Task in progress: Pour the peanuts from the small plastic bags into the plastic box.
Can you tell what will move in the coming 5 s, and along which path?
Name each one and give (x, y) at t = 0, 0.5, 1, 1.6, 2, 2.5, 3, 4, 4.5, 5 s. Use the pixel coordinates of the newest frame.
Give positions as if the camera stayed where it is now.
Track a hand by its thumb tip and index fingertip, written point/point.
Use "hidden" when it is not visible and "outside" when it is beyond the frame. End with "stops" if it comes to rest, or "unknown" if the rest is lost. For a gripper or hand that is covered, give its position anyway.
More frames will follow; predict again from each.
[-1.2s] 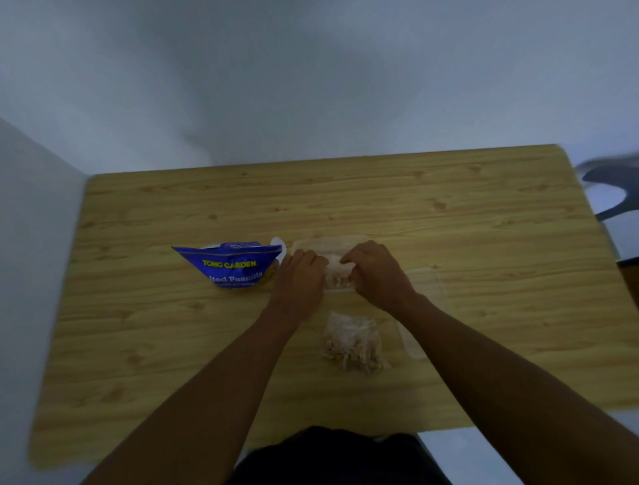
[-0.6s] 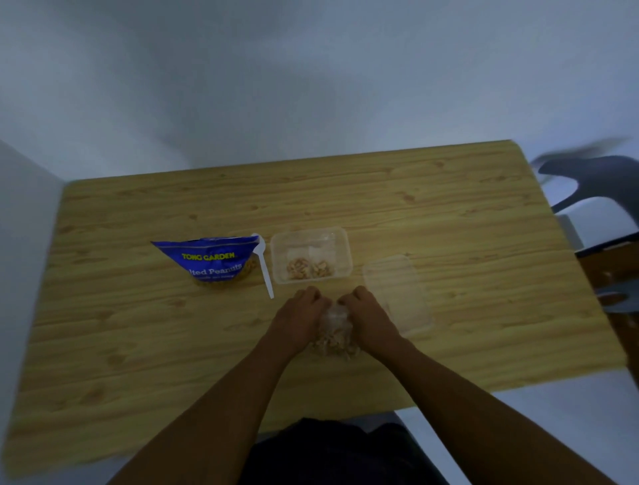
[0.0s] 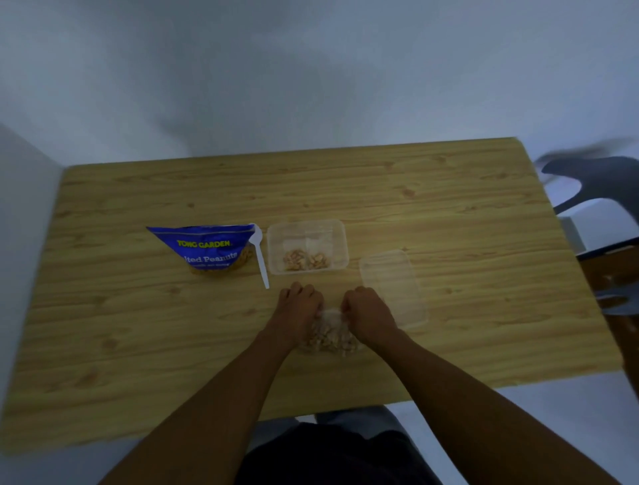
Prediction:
small clear plastic bags of peanuts: (330, 333) (320, 321) (309, 258) (316, 252) (315, 248) (314, 249) (312, 249) hidden hidden hidden
clear plastic box lid: (394, 290) (394, 290) (394, 290) (394, 290) (394, 290) (394, 290) (384, 282) (293, 242) (294, 250) (299, 251)
left hand: (314, 309)/(319, 306) (293, 306)/(301, 299) (286, 244)/(282, 256) (286, 246)/(293, 246) (288, 242)/(298, 218) (296, 266)/(301, 248) (283, 276)/(290, 261) (268, 273)/(260, 234) (270, 267)/(273, 246) (271, 266)/(266, 249)
right hand: (348, 314)/(345, 307) (339, 317)/(347, 309) (336, 253)/(333, 251) (339, 234)/(329, 235) (330, 240)/(326, 227) (334, 260)/(328, 256) (360, 287)/(407, 258) (305, 278)/(301, 212) (309, 280)/(289, 223) (312, 281)/(292, 228)

